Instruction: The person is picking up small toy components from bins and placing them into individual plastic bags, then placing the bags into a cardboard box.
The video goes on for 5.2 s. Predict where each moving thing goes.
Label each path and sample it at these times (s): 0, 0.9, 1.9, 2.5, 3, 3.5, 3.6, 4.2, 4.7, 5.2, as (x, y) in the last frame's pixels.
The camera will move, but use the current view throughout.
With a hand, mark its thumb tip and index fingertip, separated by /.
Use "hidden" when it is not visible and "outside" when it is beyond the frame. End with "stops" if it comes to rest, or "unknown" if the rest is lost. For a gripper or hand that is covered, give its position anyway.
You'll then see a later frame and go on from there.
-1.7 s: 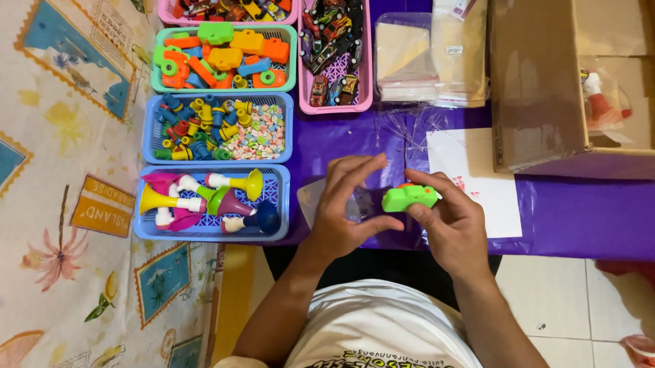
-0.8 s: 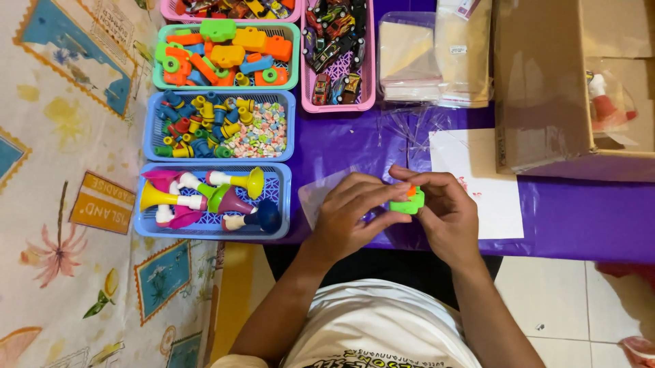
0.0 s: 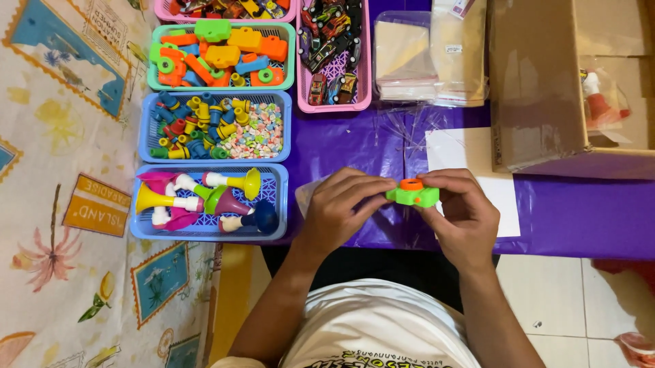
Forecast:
green toy camera with orange lens: (412, 194) (402, 192) (422, 187) (392, 188) (390, 196) (390, 194) (390, 195) (383, 204) (376, 195) (388, 200)
small clear plastic bag: (306, 196) (306, 196) (349, 194) (355, 203) (364, 195) (356, 193) (355, 193) (354, 186) (357, 180) (359, 179)
left hand: (393, 194)/(398, 184) (401, 200)/(397, 176) (349, 185)/(347, 167) (359, 198)/(360, 188) (366, 192)/(371, 182) (369, 203)/(363, 186) (369, 209)/(364, 190) (369, 195)/(366, 190) (368, 193)/(370, 185) (370, 193)/(370, 186)
right hand: (413, 199)/(427, 180) (399, 201)/(414, 176) (423, 191)/(429, 173) (396, 202)/(395, 182) (388, 203)/(393, 183) (389, 204)/(392, 189) (389, 204)/(391, 190) (383, 214)/(379, 197) (375, 207)/(385, 196) (394, 218)/(382, 193)

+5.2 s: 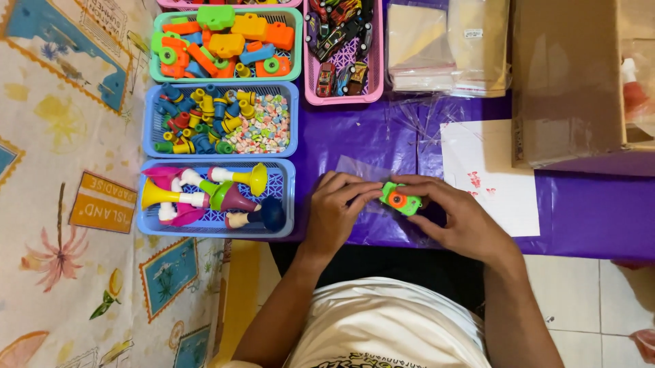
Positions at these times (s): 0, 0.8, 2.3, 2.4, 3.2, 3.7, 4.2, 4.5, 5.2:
green toy camera with orange lens: (400, 199) (389, 195) (380, 187) (379, 183) (384, 179) (380, 169) (385, 164) (388, 159) (381, 154)
small clear plastic bag: (370, 181) (377, 180) (380, 173) (382, 171) (389, 171) (384, 172) stops
left hand: (381, 191)/(381, 184) (386, 192)/(385, 180) (393, 210)/(383, 156) (386, 206)/(375, 158) (377, 197)/(364, 161) (382, 201)/(366, 154) (383, 202)/(367, 155) (384, 204)/(368, 155) (384, 206)/(373, 156)
right hand: (406, 218)/(394, 192) (396, 207)/(396, 191) (392, 198)/(399, 187) (395, 193)/(399, 188) (386, 193)/(399, 179) (383, 183)/(389, 161) (384, 178)/(389, 152) (376, 172)/(397, 143) (387, 169)/(402, 143)

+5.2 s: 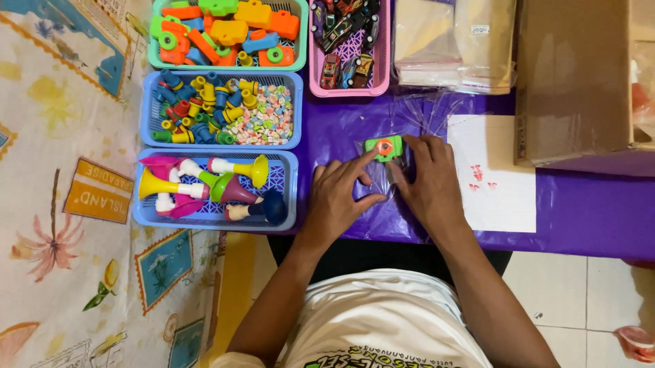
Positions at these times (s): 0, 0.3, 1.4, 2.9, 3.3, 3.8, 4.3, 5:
green toy camera with orange lens: (384, 148) (384, 148) (393, 156) (395, 191) (396, 182) (389, 187) (397, 189) (397, 198)
small clear plastic bag: (383, 169) (383, 169) (401, 170) (398, 183) (399, 177) (394, 175) (398, 179) (399, 185)
left hand: (386, 200)/(377, 149) (386, 201)/(379, 149) (394, 152)/(384, 130) (394, 179)/(390, 158) (387, 170)/(390, 166) (372, 164)/(381, 162) (379, 169)/(387, 162) (382, 170)/(382, 156)
right hand: (390, 163)/(406, 138) (391, 161)/(404, 139) (424, 169)/(427, 164) (419, 173)/(423, 163) (430, 165)/(426, 163) (422, 178)/(426, 161) (429, 175)/(428, 175) (427, 179)/(427, 179)

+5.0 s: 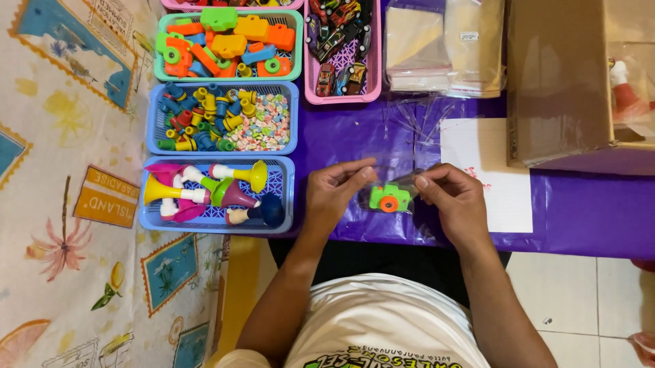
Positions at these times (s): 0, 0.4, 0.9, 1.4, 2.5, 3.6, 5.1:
green toy camera with orange lens: (390, 199) (390, 198) hidden hidden (373, 180) (378, 189) (380, 198)
small clear plastic bag: (392, 186) (390, 184) (390, 182) (394, 185) (376, 172) (378, 171) (381, 180)
left hand: (374, 171)/(374, 159) (366, 165)/(369, 158) (388, 184)/(389, 175) (395, 195)/(402, 190) (348, 160)/(351, 153) (343, 151)/(351, 146) (358, 158)/(365, 155)
right hand: (419, 180)/(420, 181) (418, 182)/(416, 182) (391, 186)/(389, 178) (400, 187)/(397, 187) (466, 158)/(461, 164) (429, 137)/(428, 120) (404, 169)/(404, 158)

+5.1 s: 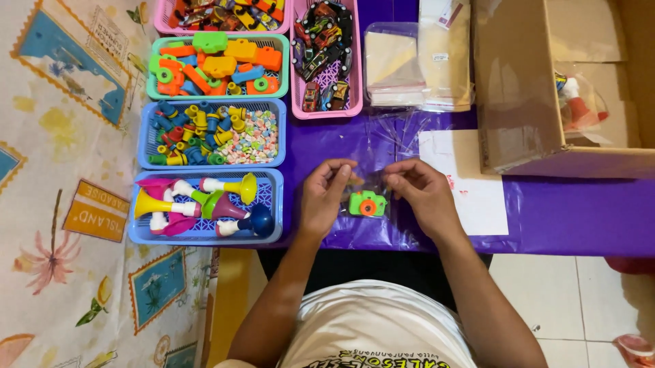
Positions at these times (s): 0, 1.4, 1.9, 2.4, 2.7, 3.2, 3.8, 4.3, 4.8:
green toy camera with orange lens: (367, 204) (378, 205) (381, 202) (383, 206) (383, 208) (382, 207) (381, 206) stops
small clear plastic bag: (368, 188) (379, 191) (382, 193) (384, 197) (384, 199) (383, 198) (382, 197) stops
left hand: (346, 168)/(353, 165) (362, 182)/(362, 168) (361, 178)/(363, 169) stops
right hand: (389, 177)/(388, 167) (399, 182)/(399, 173) (404, 180)/(403, 173) (405, 178)/(403, 169) (405, 181)/(400, 173) (408, 182)/(400, 176) (409, 183)/(397, 179) (410, 185)/(393, 184) (392, 195)/(399, 159)

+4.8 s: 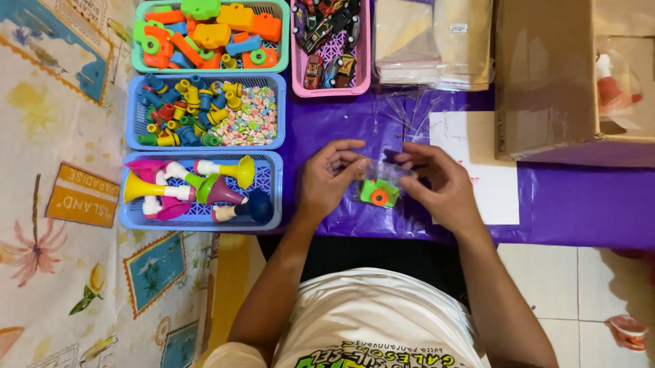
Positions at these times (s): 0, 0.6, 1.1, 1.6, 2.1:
left hand: (366, 162)/(362, 142) (369, 167)/(362, 140) (384, 185)/(379, 146) (385, 182)/(382, 165) (382, 179)/(378, 151)
right hand: (397, 183)/(406, 144) (398, 178)/(399, 163) (402, 181)/(400, 164) (393, 187)/(399, 165) (396, 187)/(401, 160)

